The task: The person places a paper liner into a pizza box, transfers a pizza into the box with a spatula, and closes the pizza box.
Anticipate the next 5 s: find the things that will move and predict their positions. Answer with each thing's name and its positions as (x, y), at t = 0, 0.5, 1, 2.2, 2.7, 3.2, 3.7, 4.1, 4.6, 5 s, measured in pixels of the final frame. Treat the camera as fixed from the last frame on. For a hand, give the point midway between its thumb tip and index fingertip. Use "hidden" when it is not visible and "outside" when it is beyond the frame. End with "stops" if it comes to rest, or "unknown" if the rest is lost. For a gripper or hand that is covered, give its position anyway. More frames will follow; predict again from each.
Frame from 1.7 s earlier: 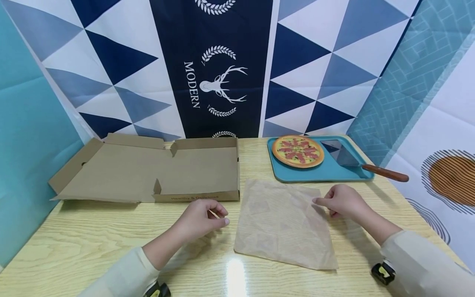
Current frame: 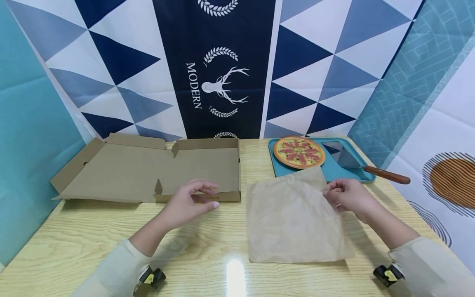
brown paper liner: (295, 217) (305, 200) (302, 182) (264, 160) (259, 156) (252, 156) (247, 153) (240, 153) (223, 156) (215, 153)
left hand: (226, 197) (220, 189) (218, 175) (235, 152) (227, 153) (215, 151) (199, 162) (188, 171) (176, 175) (168, 178)
right hand: (331, 193) (345, 176) (348, 160) (311, 143) (305, 141) (297, 141) (293, 141) (286, 143) (267, 144) (256, 141)

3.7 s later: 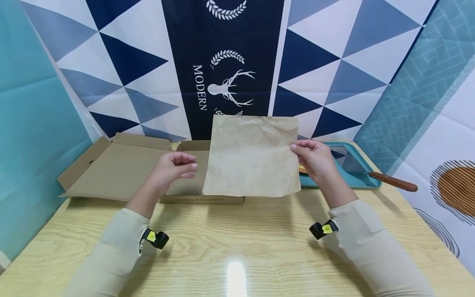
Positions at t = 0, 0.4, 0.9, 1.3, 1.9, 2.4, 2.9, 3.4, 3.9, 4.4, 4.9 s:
brown paper liner: (252, 156) (246, 156) (228, 158) (219, 155) (211, 157) (201, 163) (201, 167) (205, 169) (206, 172) stops
left hand: (204, 164) (193, 172) (180, 176) (173, 178) (175, 184) stops
right hand: (298, 144) (291, 146) (272, 147) (261, 144) (247, 142) (236, 144) (237, 149) (245, 153) (248, 151) (238, 150) (220, 165)

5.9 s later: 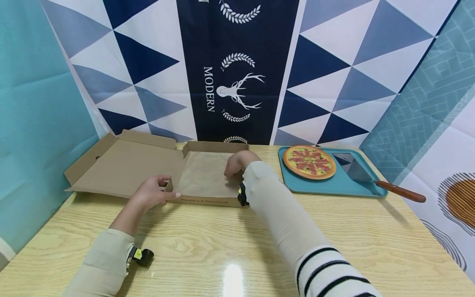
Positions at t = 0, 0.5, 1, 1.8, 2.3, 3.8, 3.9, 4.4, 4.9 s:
left hand: (183, 185) (182, 185) (182, 185) (180, 185) (187, 180) (241, 188) (245, 188) (263, 189) (277, 193)
right hand: (237, 178) (234, 171) (241, 173) (255, 183) (263, 188) (294, 189) (296, 189) (306, 191) (314, 190)

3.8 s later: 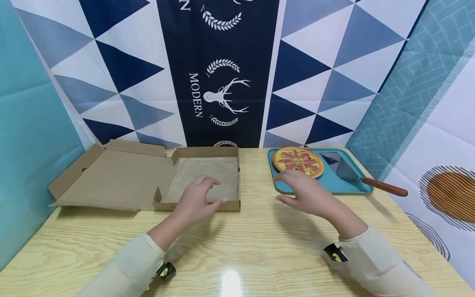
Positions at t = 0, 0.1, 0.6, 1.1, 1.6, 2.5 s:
left hand: (230, 192) (234, 192) (251, 191) (266, 194) (276, 191) (287, 186)
right hand: (282, 190) (284, 190) (293, 191) (302, 190) (315, 187) (338, 180)

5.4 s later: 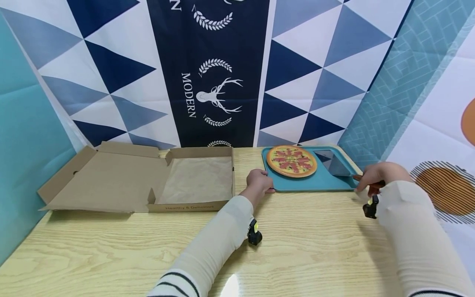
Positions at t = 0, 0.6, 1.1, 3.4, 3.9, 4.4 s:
metal spatula with wooden handle: (351, 175) (351, 177) (351, 178) hidden (365, 193) (358, 194)

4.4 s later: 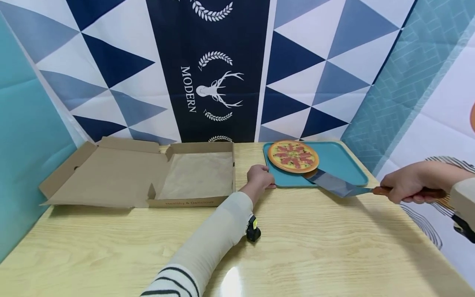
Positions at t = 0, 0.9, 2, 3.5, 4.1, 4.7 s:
metal spatula with wooden handle: (361, 191) (344, 186) (321, 178) (309, 174) (316, 177) (326, 173)
right hand: (398, 202) (377, 199) (346, 189) (332, 188) (340, 192) (351, 190)

